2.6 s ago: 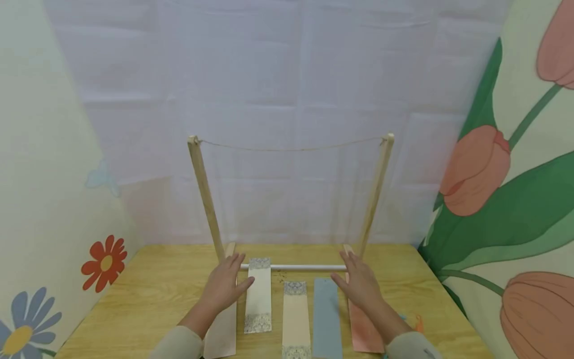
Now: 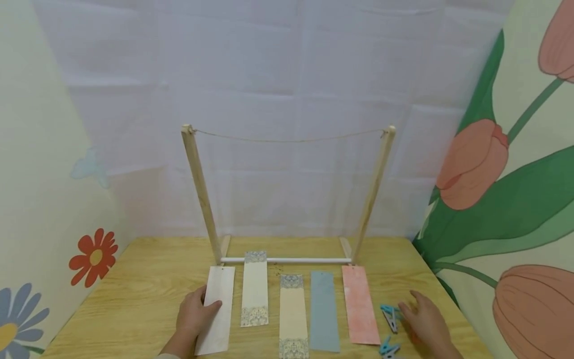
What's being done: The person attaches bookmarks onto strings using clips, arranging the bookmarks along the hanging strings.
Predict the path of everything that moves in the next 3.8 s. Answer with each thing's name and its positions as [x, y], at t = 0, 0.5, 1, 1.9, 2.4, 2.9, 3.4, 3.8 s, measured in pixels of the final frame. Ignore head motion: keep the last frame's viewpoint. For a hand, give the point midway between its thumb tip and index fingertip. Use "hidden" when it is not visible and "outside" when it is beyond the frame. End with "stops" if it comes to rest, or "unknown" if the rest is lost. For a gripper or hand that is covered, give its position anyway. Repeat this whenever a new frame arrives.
plain off-white bookmark: [217, 309] [212, 308] [213, 305] [217, 294] [222, 272] [232, 251] [239, 223] [237, 218]
orange clothespin: hidden [413, 332] [415, 330] [423, 313] [410, 288] [383, 263] [341, 211] [320, 194]
left hand: [202, 294] [196, 291] [196, 286] [200, 277] [205, 257] [212, 231] [217, 206] [215, 200]
right hand: [395, 297] [401, 306] [408, 313] [416, 304] [404, 279] [373, 255] [331, 203] [308, 185]

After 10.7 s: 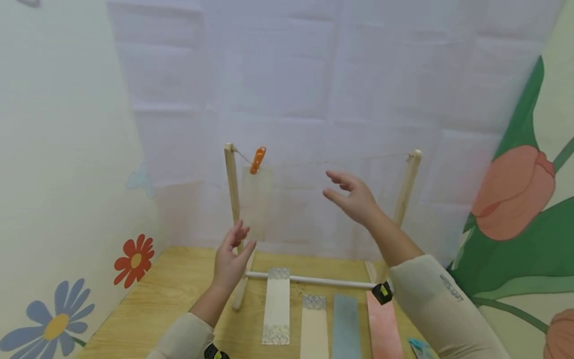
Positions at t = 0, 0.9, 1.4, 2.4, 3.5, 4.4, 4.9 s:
cream bookmark with patterned ends: [277, 306] [277, 306] [277, 306] [278, 304] [277, 298] [282, 284] [281, 286]
left hand: [239, 231] [249, 277] [253, 284] [260, 286] [260, 276] [263, 263] [263, 265]
right hand: [316, 182] [355, 247] [374, 279] [406, 325] [414, 334] [411, 338] [415, 345]

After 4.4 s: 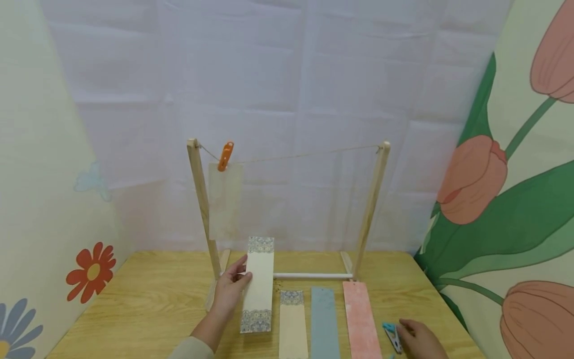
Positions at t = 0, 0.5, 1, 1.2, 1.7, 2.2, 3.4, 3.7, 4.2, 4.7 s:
cream bookmark with patterned ends: [258, 284] [258, 286] [257, 288] [256, 287] [255, 284] [257, 277] [255, 262] [255, 255] [260, 235] [264, 217]
turquoise clothespin: [390, 327] [390, 329] [395, 319] [394, 311] [383, 291] [364, 266] [328, 230] [327, 222] [319, 205] [309, 185]
left hand: [238, 264] [239, 266] [236, 267] [236, 267] [235, 265] [236, 257] [233, 244] [234, 237] [235, 219] [241, 204]
right hand: [386, 325] [390, 330] [393, 321] [391, 311] [378, 284] [359, 259] [320, 220] [317, 215] [310, 199] [303, 177]

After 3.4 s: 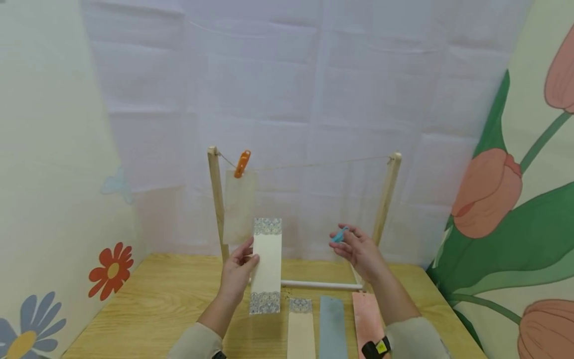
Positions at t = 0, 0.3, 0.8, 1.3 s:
cream bookmark with patterned ends: [266, 266] [266, 260] [272, 239] [277, 223]
turquoise clothespin: [339, 236] [338, 228] [331, 212] [321, 192]
left hand: [245, 248] [246, 241] [248, 224] [254, 209]
right hand: [331, 227] [328, 222] [322, 207] [315, 184]

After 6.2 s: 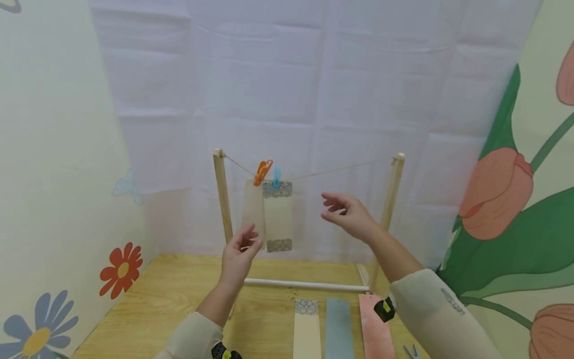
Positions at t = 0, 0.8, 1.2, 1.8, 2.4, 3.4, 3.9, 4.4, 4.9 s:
beige bookmark with patterned ends: [307, 336] [307, 336] [307, 336] [307, 336] [308, 338] [303, 336] [299, 334] [299, 333] [295, 326]
left hand: [248, 233] [266, 279] [273, 296] [283, 315] [291, 322] [291, 327] [289, 328] [289, 327] [280, 316]
right hand: [313, 204] [347, 256] [361, 276] [379, 301] [392, 316] [401, 325] [405, 335] [400, 343] [401, 347]

